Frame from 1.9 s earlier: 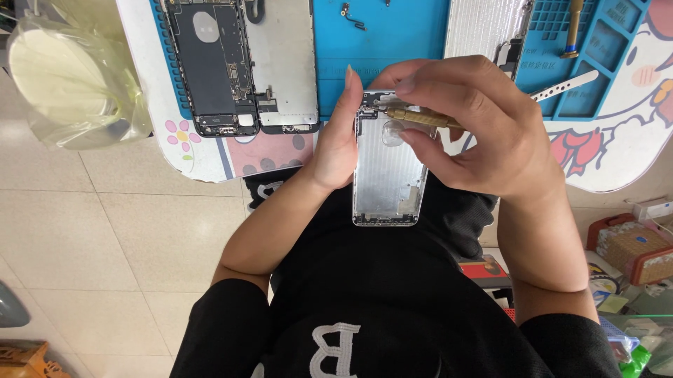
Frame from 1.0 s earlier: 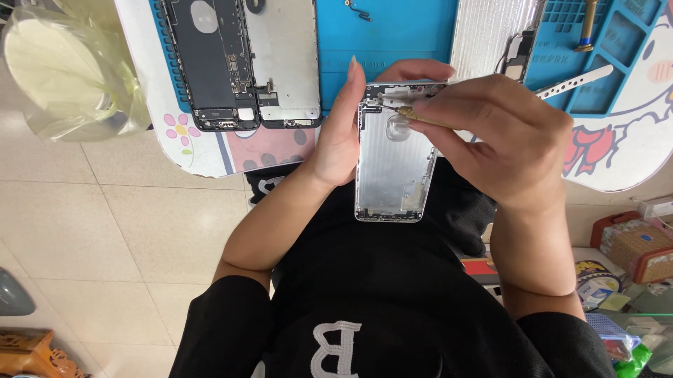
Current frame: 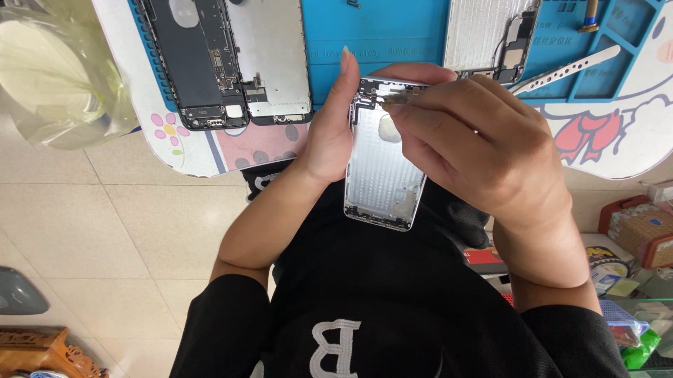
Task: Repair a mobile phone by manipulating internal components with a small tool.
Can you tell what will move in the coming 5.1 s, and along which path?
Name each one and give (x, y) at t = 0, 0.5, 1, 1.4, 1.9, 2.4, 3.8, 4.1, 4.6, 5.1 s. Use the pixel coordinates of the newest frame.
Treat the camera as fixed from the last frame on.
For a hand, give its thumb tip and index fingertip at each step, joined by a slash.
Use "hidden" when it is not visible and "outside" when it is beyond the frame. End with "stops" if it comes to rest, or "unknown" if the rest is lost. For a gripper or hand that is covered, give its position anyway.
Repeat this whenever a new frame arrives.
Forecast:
gold precision screwdriver: (421, 111) (409, 115) (414, 111) (418, 108) (423, 104) (410, 110) hidden hidden hidden (406, 107)
left hand: (341, 49)/(437, 85) (335, 57)/(416, 82) (328, 50)/(426, 79) (332, 53)/(414, 67) (337, 58)/(419, 89) (339, 47)/(430, 87) (341, 48)/(435, 83) (344, 52)/(425, 84) (348, 58)/(428, 87) (340, 53)/(416, 73)
right hand: (400, 121)/(405, 114) (425, 110)/(409, 80) (409, 113)/(378, 101) (399, 99)/(390, 90) (392, 106)/(399, 82) (399, 111)/(392, 103) (402, 110)/(395, 99) (400, 113)/(390, 97) (398, 110)/(387, 97) (412, 101)/(390, 67)

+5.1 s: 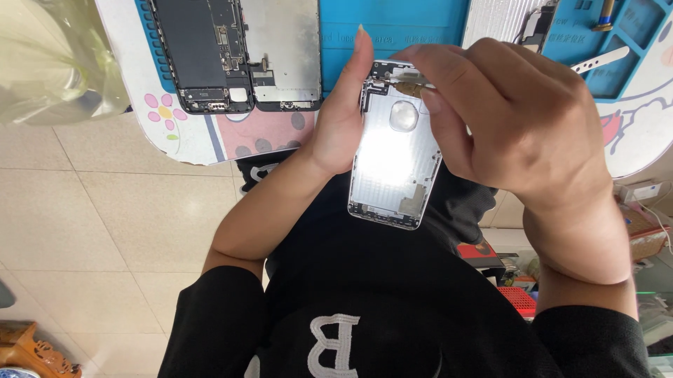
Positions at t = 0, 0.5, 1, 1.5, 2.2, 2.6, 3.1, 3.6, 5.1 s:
gold precision screwdriver: (431, 97) (422, 99) hidden hidden (433, 95) (440, 100) (449, 111) hidden (435, 113)
left hand: (356, 38)/(436, 63) (354, 40)/(427, 63) (350, 37)/(430, 73) (353, 40)/(417, 51) (354, 43)/(414, 69) (354, 40)/(419, 63) (360, 37)/(451, 73) (370, 35)/(452, 75) (364, 44)/(418, 67)
right hand: (436, 90)/(419, 53) (425, 87)/(405, 63) (430, 95)/(393, 74) (413, 104)/(422, 77) (403, 98)/(414, 63) (414, 96)/(399, 68) (433, 95)/(428, 88) (428, 93)/(413, 82) (444, 103)/(421, 84)

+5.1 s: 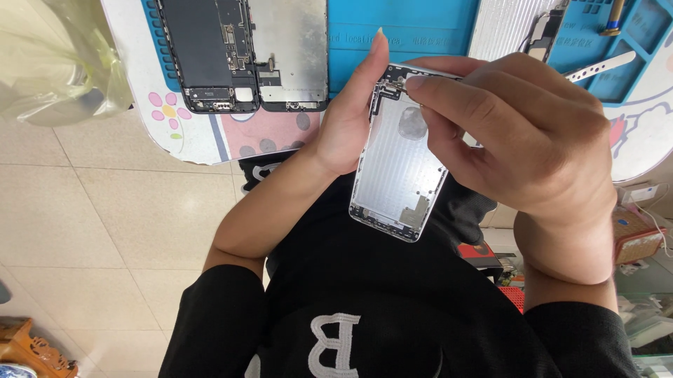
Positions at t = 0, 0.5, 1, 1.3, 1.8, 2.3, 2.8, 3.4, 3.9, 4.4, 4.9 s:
silver phone back housing: (404, 156) (403, 155) (400, 160) (395, 155) (390, 158) (396, 153) (403, 158) (402, 159) (401, 155) (406, 152) (405, 159)
gold precision screwdriver: (444, 113) (432, 109) (421, 106) (405, 102) (399, 100) (394, 98) (410, 110) (412, 107) (407, 108) (401, 109) (436, 106)
left hand: (371, 42)/(424, 67) (372, 39)/(448, 70) (369, 46)/(426, 73) (352, 45)/(414, 54) (346, 47)/(424, 67) (354, 41)/(421, 74) (366, 43)/(440, 74) (365, 46)/(441, 66) (365, 41)/(434, 64) (360, 45)/(425, 61) (365, 46)/(451, 77)
right hand: (452, 104)/(431, 84) (446, 103)/(429, 84) (425, 104)/(407, 74) (405, 86)/(347, 83) (415, 89)/(358, 91) (428, 121)/(365, 73) (406, 106)/(394, 97) (412, 112)/(401, 98) (430, 128)/(367, 96) (404, 98)/(367, 86) (431, 100)/(418, 73)

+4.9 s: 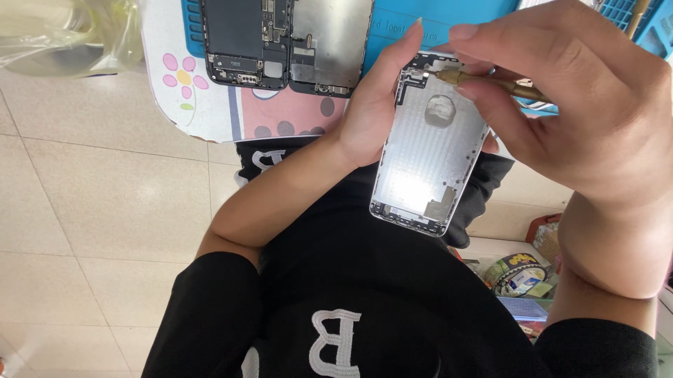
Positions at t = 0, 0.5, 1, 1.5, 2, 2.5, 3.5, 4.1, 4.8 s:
gold precision screwdriver: (496, 86) (502, 85) (502, 86) (481, 85) (472, 81) (474, 83) (477, 88) (481, 87) (491, 89)
left hand: (408, 26)/(487, 68) (410, 21)/(484, 60) (407, 23)/(485, 57) (401, 23)/(460, 68) (397, 24)/(457, 60) (397, 24)/(445, 65) (404, 24)/(465, 66) (409, 22)/(464, 75) (406, 28)/(462, 65)
right hand: (486, 82)/(491, 48) (486, 85)/(497, 35) (490, 86)/(499, 40) (466, 82)/(457, 48) (485, 85)/(474, 52) (447, 84)/(445, 49) (457, 101)/(456, 49) (476, 86)/(467, 59) (477, 81)/(472, 62)

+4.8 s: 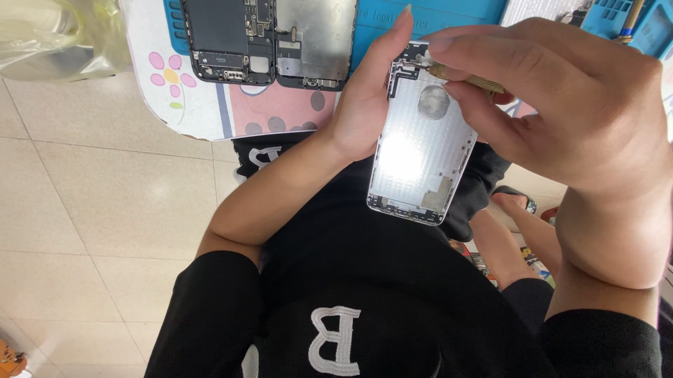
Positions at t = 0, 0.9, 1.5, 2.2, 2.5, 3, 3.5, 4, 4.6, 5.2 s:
gold precision screwdriver: (477, 82) (460, 73) (478, 80) (490, 82) (490, 81) (459, 86) (458, 79) (486, 81) (482, 87) (466, 93)
left hand: (395, 22)/(454, 58) (391, 19)/(453, 59) (395, 18)/(454, 59) (399, 23)/(465, 64) (399, 25)/(472, 57) (392, 29)/(442, 74) (392, 22)/(447, 66) (400, 20)/(476, 66) (400, 26)/(468, 70) (403, 28)/(452, 69)
right hand: (465, 75)/(456, 55) (459, 68)/(453, 40) (477, 76)/(467, 57) (484, 81)/(472, 52) (482, 78)/(477, 53) (448, 77)/(437, 58) (451, 66)/(450, 45) (484, 81)/(481, 56) (483, 89)/(473, 64) (486, 96)/(462, 72)

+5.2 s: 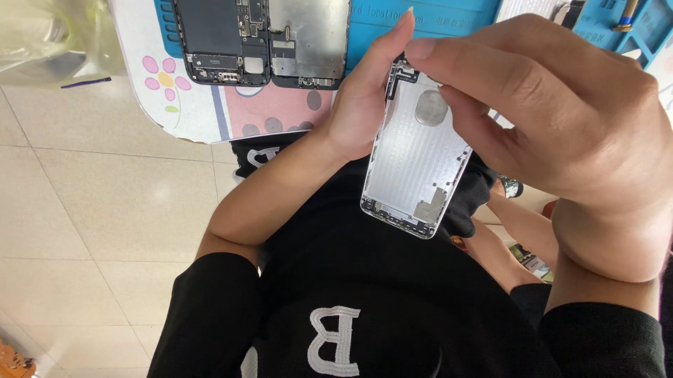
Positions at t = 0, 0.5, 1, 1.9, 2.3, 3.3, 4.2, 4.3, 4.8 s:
gold precision screwdriver: (463, 89) hidden hidden (432, 76) (431, 71) (671, 7) (583, 16) (569, 17) (514, 22)
left hand: (398, 22)/(450, 64) (392, 25)/(453, 49) (387, 15)/(444, 51) (383, 26)/(439, 35) (385, 24)/(437, 44) (386, 20)/(487, 54) (401, 21)/(498, 80) (403, 20)/(500, 80) (398, 17)/(495, 77)
right hand: (483, 92)/(457, 69) (483, 76)/(437, 59) (479, 80)/(429, 53) (424, 89)/(377, 17) (432, 69)/(390, 14) (612, 35)/(599, 21) (498, 28)/outside (499, 39)/outside (494, 26)/outside

